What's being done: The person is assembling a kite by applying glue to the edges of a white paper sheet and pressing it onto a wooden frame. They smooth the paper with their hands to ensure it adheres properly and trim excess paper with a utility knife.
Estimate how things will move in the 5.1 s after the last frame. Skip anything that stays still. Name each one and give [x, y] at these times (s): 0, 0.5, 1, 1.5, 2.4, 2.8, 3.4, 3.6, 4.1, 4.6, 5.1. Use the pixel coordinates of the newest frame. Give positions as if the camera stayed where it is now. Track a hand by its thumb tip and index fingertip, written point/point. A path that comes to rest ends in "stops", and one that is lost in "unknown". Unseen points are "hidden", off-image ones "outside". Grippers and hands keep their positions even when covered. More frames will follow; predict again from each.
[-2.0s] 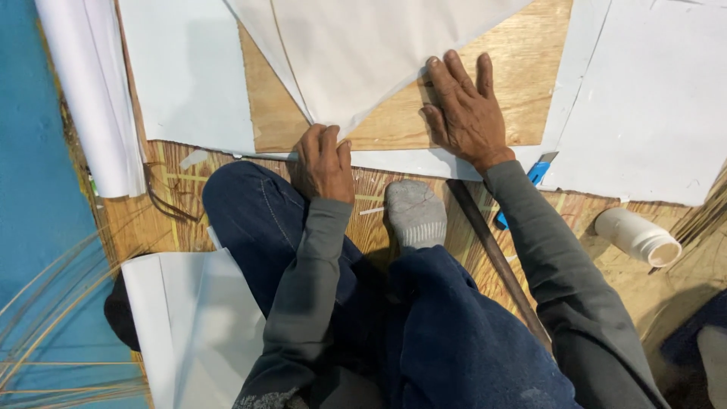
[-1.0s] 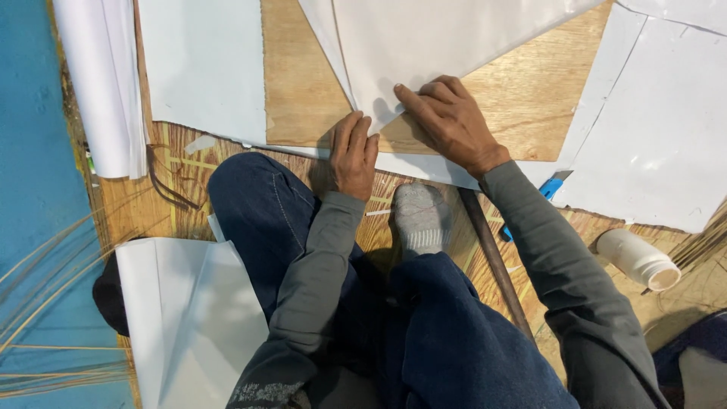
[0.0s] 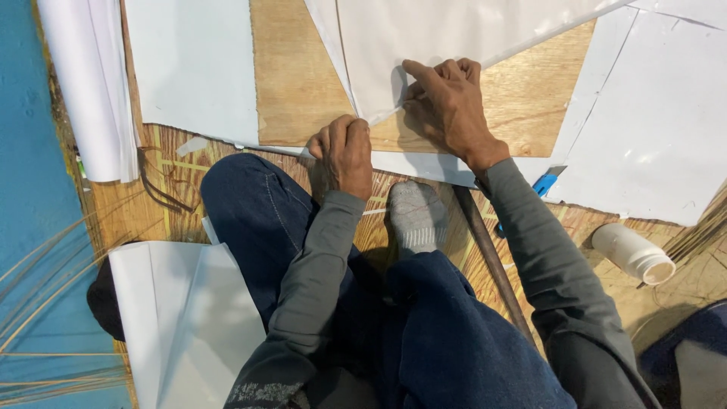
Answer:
white paper kite with stick frame: [432, 40] [434, 40] [434, 34] [430, 29] [408, 29] [403, 28] [400, 23] [398, 20] outside [376, 0] outside
left hand: [362, 128]/[369, 128] [364, 125]/[362, 123] [364, 121]/[361, 119] [360, 121]/[358, 117] [303, 114]/[302, 108] [369, 119]/[368, 91] [419, 137]/[406, 85] [407, 136]/[384, 82] [364, 112]/[309, 76] [414, 120]/[398, 70] [501, 125]/[515, 71]
right hand: [412, 103]/[406, 66] [410, 92]/[416, 57] [385, 154]/[372, 120] [463, 92]/[485, 35] [426, 135]/[432, 91] [420, 130]/[429, 86] [471, 116]/[486, 65] [507, 103]/[534, 53] [504, 105]/[527, 55] [498, 124]/[518, 82] [525, 108]/[561, 69]

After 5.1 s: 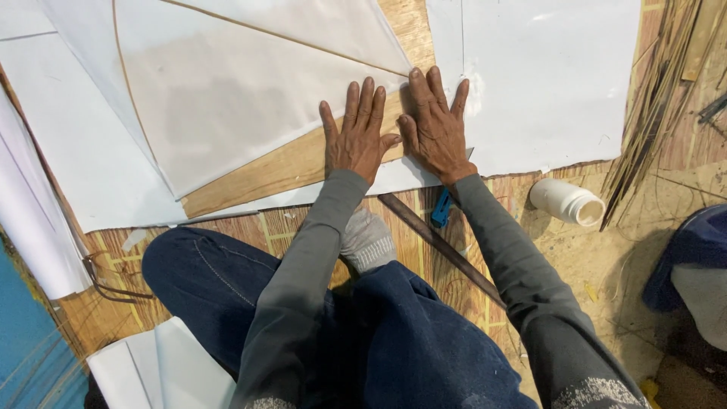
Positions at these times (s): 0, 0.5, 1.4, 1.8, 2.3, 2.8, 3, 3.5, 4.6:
white paper kite with stick frame: [233, 77] [239, 80] [243, 79] [239, 89] [239, 90] [238, 81] [245, 81] [255, 77] [256, 84]
left hand: [396, 135]/[382, 89] [369, 124]/[363, 91] [359, 130]/[384, 110] [363, 131]/[404, 98] [376, 132]/[422, 99] [368, 127]/[414, 99] [364, 118]/[393, 94] [369, 122]/[379, 102] [358, 120]/[366, 120]
right hand: [400, 117]/[413, 76] [429, 97]/[445, 61] [527, 166]/[561, 149] [550, 226]/[581, 217] [550, 220]/[578, 217] [533, 179]/[545, 176] [470, 154]/[479, 138] [444, 149]/[457, 123] [433, 129]/[438, 88]

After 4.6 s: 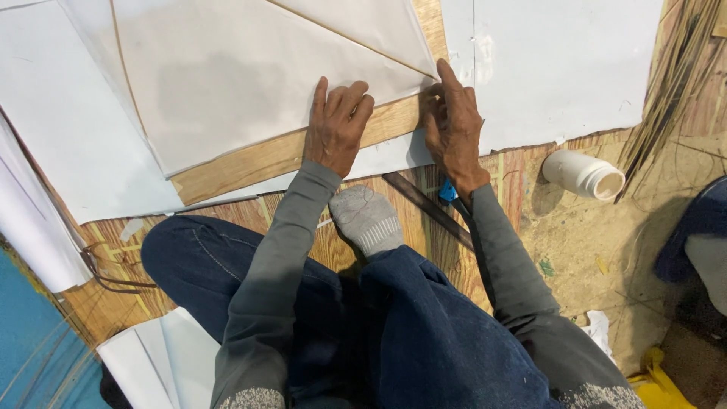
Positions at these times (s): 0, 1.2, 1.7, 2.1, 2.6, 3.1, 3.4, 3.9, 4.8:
white paper kite with stick frame: [244, 68] [264, 78] [261, 82] [262, 86] [264, 85] [260, 86] stops
left hand: [357, 103]/[366, 104] [389, 128]/[390, 131] [389, 128]/[384, 133] [390, 130]/[383, 132] [389, 129]/[383, 133] [388, 130]/[381, 132] [386, 129]/[381, 131] [387, 130]/[382, 131] [386, 132]/[384, 125]
right hand: [438, 110]/[445, 66] [455, 134]/[457, 110] [456, 134]/[446, 114] [443, 138]/[435, 114] [446, 139]/[439, 114] [455, 133]/[445, 115] [445, 135]/[436, 114] [446, 137]/[436, 113] [461, 135]/[449, 115]

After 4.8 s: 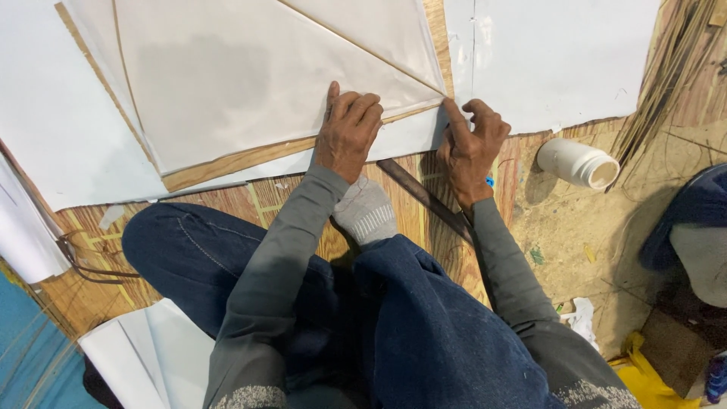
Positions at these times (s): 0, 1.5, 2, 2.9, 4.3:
white paper kite with stick frame: [250, 70] [261, 72] [276, 67] stops
blue utility knife: [488, 180] [458, 149] [452, 164] stops
left hand: [381, 117]/[379, 109] [347, 125]/[341, 125] [358, 94]/[369, 96] [341, 108]/[333, 90] [340, 112]/[333, 95]
right hand: [459, 121]/[447, 99] [461, 143]/[462, 116] [565, 182]/[592, 183] [542, 163]/[567, 151] [393, 129]/[366, 87]

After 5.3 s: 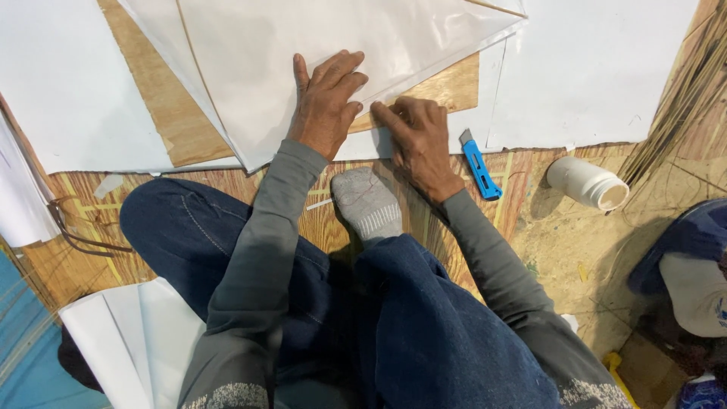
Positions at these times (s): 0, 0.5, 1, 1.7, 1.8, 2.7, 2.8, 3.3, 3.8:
right hand: [398, 124]/[382, 102] [418, 101]/[424, 74] [470, 71]/[477, 43] [488, 72]/[498, 49] [525, 91]/[542, 68] [571, 189]/[601, 199] [588, 187]/[612, 196] [469, 87]/[460, 63] [431, 101]/[422, 82]

